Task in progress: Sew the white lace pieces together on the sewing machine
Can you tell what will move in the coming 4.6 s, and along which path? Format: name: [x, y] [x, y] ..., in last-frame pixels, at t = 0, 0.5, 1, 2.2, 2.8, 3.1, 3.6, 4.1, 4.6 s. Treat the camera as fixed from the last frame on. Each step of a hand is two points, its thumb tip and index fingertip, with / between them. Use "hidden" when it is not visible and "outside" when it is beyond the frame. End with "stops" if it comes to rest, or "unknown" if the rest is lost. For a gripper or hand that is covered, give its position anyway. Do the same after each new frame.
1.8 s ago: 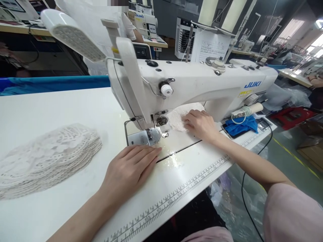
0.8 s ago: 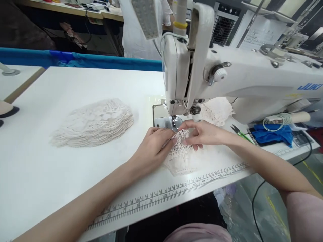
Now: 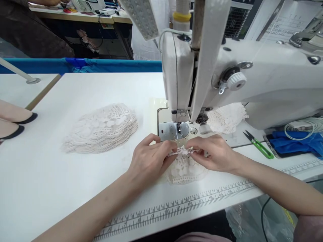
white lace piece: [185, 165] [184, 167] [184, 170] [185, 157] [186, 153] [185, 153] [186, 148] [180, 140] [182, 138]
left hand: [175, 149]/[175, 152] [177, 150]/[178, 153] [175, 154]/[184, 156] [180, 152]/[184, 142] [180, 149]/[183, 137] [181, 149]/[183, 137] [178, 145]/[184, 136] [179, 160]/[178, 159] [175, 150]/[177, 152]
right hand: [192, 151]/[186, 149] [191, 152]/[185, 152] [194, 165]/[197, 173] [187, 142]/[185, 135] [187, 138]/[185, 129] [188, 138]/[186, 130] [188, 134]/[187, 128] [193, 154]/[194, 157] [191, 149]/[190, 148]

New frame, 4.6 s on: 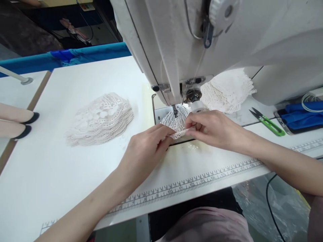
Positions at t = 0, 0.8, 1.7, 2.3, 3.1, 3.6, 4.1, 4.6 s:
white lace piece: [177, 122] [176, 119] [176, 121] [175, 117] [175, 116] [176, 118] [172, 111] [173, 112]
left hand: [170, 135]/[174, 137] [175, 129]/[166, 145] [173, 138]/[180, 129] [172, 128]/[179, 121] [174, 127]/[179, 127] [178, 140]/[181, 128] [177, 133]/[179, 121] [175, 135]/[180, 127]
right hand: [188, 133]/[186, 132] [185, 123]/[182, 125] [186, 128]/[184, 131] [184, 121]/[183, 122] [185, 122]/[181, 123] [186, 125]/[183, 128] [186, 116]/[182, 119] [184, 128]/[180, 124]

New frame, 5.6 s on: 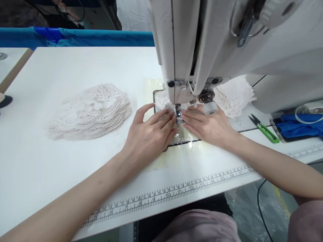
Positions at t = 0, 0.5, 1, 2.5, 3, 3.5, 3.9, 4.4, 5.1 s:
white lace piece: [176, 108] [175, 106] [176, 101] [185, 134] [184, 128] [182, 125] [181, 128] [180, 126] [180, 119]
left hand: [177, 127]/[180, 119] [177, 127]/[181, 120] [172, 122]/[174, 109] [182, 138]/[184, 124] [182, 140]/[183, 127] [176, 140]/[182, 127] [174, 141]/[181, 130] [172, 135]/[180, 125] [174, 136]/[182, 126]
right hand: [186, 124]/[183, 116] [185, 124]/[183, 115] [186, 123]/[182, 115] [194, 122]/[186, 118] [193, 122]/[184, 122] [192, 129]/[186, 131] [193, 131]/[187, 135] [190, 127]/[185, 130] [188, 129]/[182, 128]

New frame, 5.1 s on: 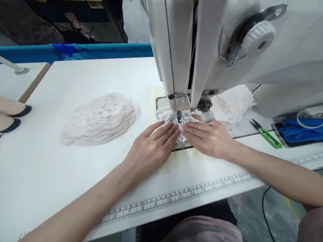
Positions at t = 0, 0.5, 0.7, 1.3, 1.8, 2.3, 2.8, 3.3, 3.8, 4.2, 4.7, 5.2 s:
white lace piece: [181, 125] [178, 119] [179, 120] [176, 114] [174, 110] [170, 122] [183, 160] [186, 158] [185, 165] [186, 166] [186, 167] [189, 168]
left hand: [175, 141]/[183, 132] [178, 138]/[183, 127] [177, 142]/[182, 131] [178, 138]/[180, 127] [177, 133]/[179, 121] [182, 148]/[179, 139] [175, 138]/[170, 132] [172, 139]/[173, 144] [172, 142]/[174, 147] [174, 143]/[177, 147] [174, 143]/[176, 147] [176, 142]/[182, 141]
right hand: [189, 135]/[183, 133] [191, 129]/[184, 127] [192, 132]/[185, 131] [193, 126]/[185, 124] [195, 124]/[187, 123] [193, 129]/[182, 127] [198, 143]/[200, 156] [186, 138]/[182, 132] [187, 142]/[183, 136] [189, 144]/[182, 139] [190, 143]/[181, 141] [188, 151]/[191, 154]

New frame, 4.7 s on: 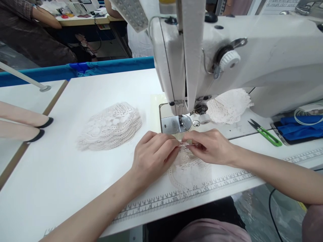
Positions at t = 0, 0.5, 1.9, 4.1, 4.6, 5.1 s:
white lace piece: [189, 165] [191, 166] [198, 148] [198, 138] stops
left hand: [177, 144]/[179, 147] [178, 143]/[184, 141] [185, 144]/[187, 135] [183, 141]/[186, 131] stops
right hand: [192, 144]/[183, 142] [189, 150]/[192, 153] [188, 134]/[190, 128] unknown

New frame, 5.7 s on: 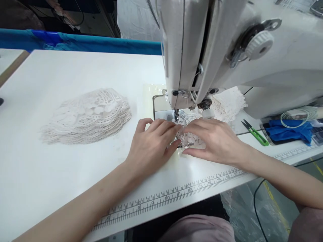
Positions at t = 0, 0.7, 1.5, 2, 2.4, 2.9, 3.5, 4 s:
white lace piece: [192, 131] [190, 126] [187, 124] [189, 120] [190, 118] [189, 119] [188, 116] [189, 115]
left hand: [178, 137]/[181, 127] [175, 124]/[178, 129] [179, 143]/[183, 135] [177, 140]/[185, 133] [177, 136]/[182, 131] [176, 138]/[182, 133] [176, 134]/[182, 126] [177, 133]/[180, 125]
right hand: [185, 145]/[183, 132] [188, 123]/[183, 125] [189, 135]/[184, 136] [188, 130]/[181, 131] [189, 126]/[182, 128] [185, 133]/[182, 129] [187, 128]/[181, 126] [186, 126]/[182, 124]

